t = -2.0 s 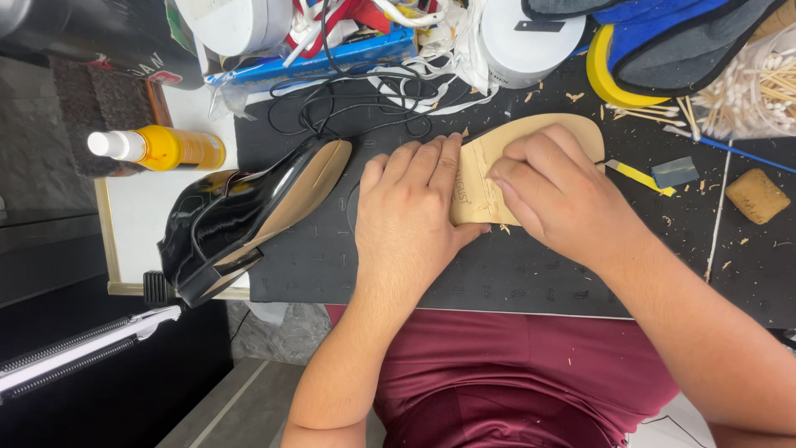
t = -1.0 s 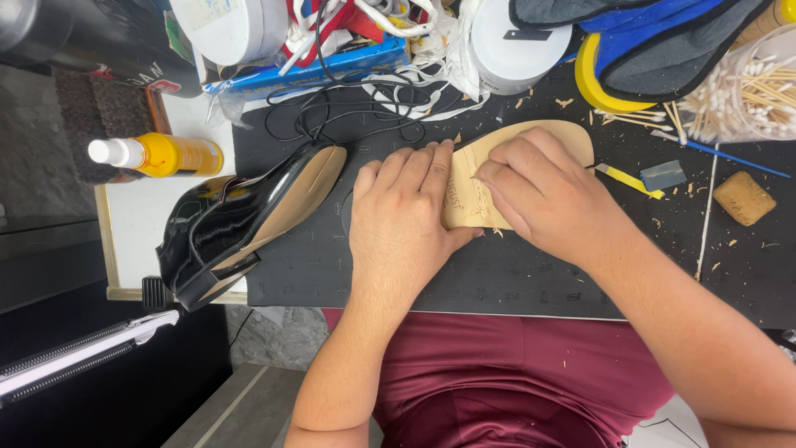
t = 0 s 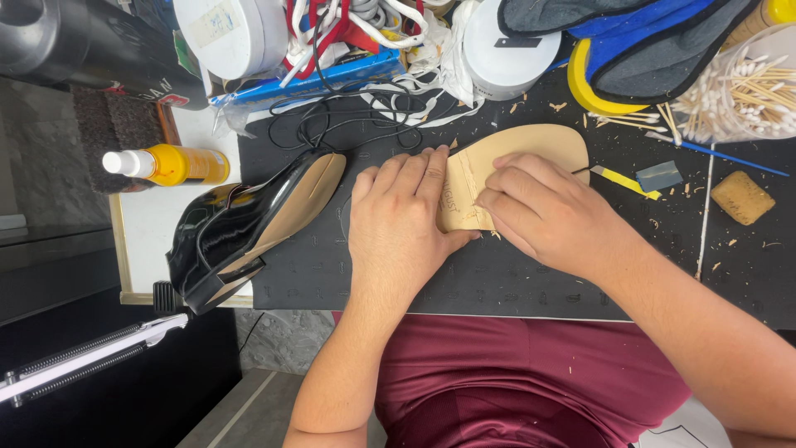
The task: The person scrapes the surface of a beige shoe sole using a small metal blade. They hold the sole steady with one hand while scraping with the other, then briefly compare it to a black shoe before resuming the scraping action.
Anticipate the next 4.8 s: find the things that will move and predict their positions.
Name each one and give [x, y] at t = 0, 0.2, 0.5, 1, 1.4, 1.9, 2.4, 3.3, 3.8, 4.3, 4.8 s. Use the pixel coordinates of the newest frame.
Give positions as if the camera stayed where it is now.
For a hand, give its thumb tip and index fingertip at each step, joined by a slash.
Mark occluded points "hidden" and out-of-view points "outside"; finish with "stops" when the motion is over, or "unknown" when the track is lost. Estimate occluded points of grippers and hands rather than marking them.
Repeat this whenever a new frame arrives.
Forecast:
small metal blade: [476, 205] [472, 180] [472, 180] hidden hidden hidden hidden [468, 152] hidden hidden hidden
left hand: [469, 238]/[439, 146] [469, 238]/[439, 146] [472, 240]/[440, 145] [469, 234]/[450, 146] [496, 264]/[469, 185] [468, 237]/[429, 148] stops
right hand: [493, 211]/[484, 195] [488, 196]/[483, 182] [490, 191]/[481, 176] [506, 187]/[511, 181] [545, 178]/[549, 172] [564, 163]/[568, 155] [524, 182]/[521, 168] [481, 152]/[475, 145] [475, 160]/[473, 146] stops

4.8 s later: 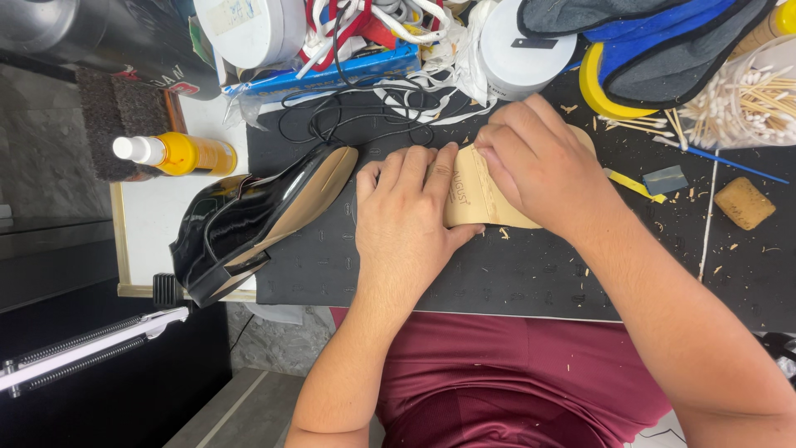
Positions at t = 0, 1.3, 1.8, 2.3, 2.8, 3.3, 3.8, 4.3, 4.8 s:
black shoe with beige sole: [471, 187] [475, 187] [474, 189] [473, 185] [474, 185] [473, 185] [480, 183] [487, 209] [479, 206]
black shoe with beige sole: [260, 221] [260, 221] [260, 221] [260, 221] [260, 221] [260, 221] [260, 221] [260, 221] [270, 196]
small metal blade: hidden hidden hidden hidden hidden hidden [601, 180] [617, 166] hidden
left hand: [476, 232]/[449, 144] [478, 234]/[453, 145] [477, 236]/[452, 146] [478, 235]/[453, 144] [478, 235]/[452, 145] [477, 235]/[451, 144] [472, 233]/[481, 143] [463, 256]/[478, 215] [273, 261]/[185, 211]
right hand: [485, 157]/[486, 141] [488, 166]/[490, 152] [489, 168]/[488, 149] [490, 169]/[489, 151] [493, 180]/[490, 162] [494, 177]/[489, 158] [593, 183]/[594, 177] [617, 167]/[612, 171] [606, 164]/[604, 166]

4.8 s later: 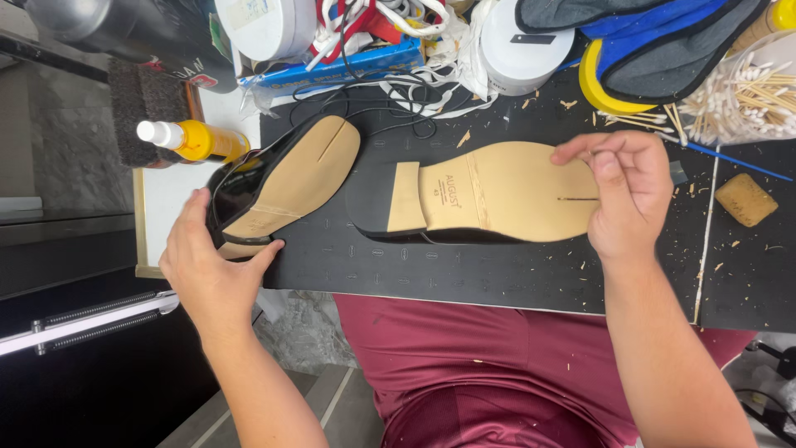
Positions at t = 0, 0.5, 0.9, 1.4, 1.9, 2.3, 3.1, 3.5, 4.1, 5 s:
black shoe with beige sole: [479, 197] [478, 211] [477, 208] [479, 203] [454, 208] [447, 204] [445, 208] [445, 209] [443, 213] [441, 218]
black shoe with beige sole: [281, 184] [338, 141] [381, 128] [381, 125] [383, 126] [389, 126] [390, 127] [389, 129] [368, 136] [321, 178]
small metal blade: hidden hidden hidden hidden hidden [532, 141] [527, 151] [525, 153] [535, 157] [546, 165]
left hand: [281, 247]/[202, 192] [306, 220]/[263, 152] [335, 171]/[325, 121] [329, 142]/[312, 92] [362, 171]/[269, 115] [355, 167]/[283, 118] [357, 176]/[287, 121] [357, 177]/[285, 119] [338, 193]/[259, 117] [311, 257]/[297, 214]
right hand: [601, 155]/[600, 158] [597, 181]/[599, 181] [594, 183]/[593, 184] [587, 180]/[584, 184] [554, 177]/[552, 175] [542, 138]/[534, 141] [540, 149]/[534, 149] [539, 151]/[535, 149] [545, 156]/[542, 153] [555, 162]/[553, 159]

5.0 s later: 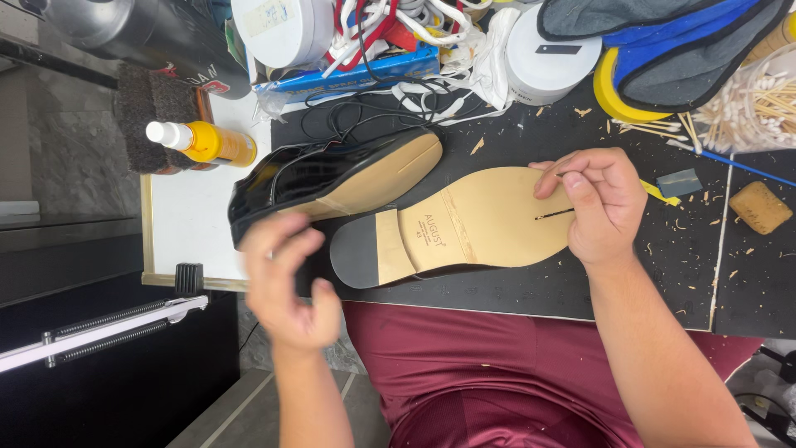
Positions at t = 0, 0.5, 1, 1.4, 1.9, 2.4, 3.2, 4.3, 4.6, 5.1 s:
black shoe with beige sole: [456, 227] [510, 210] [521, 208] [520, 200] stops
small metal blade: [563, 174] [552, 182] [540, 191] [539, 180] [533, 167] [531, 167] [528, 183] [529, 186] [529, 189] [531, 201]
left hand: [328, 267]/[316, 226] [471, 258]/[432, 193] [475, 253]/[475, 176] [489, 242]/[491, 159] [510, 243]/[504, 152] stops
right hand: [573, 172]/[570, 168] [630, 158]/[629, 158] [550, 194]/[552, 185] [547, 187]/[547, 172] [547, 172]/[541, 160] [549, 173]/[537, 160] [546, 192]/[534, 179] [546, 190]/[538, 180] [545, 198]/[536, 186] [547, 211]/[538, 197]

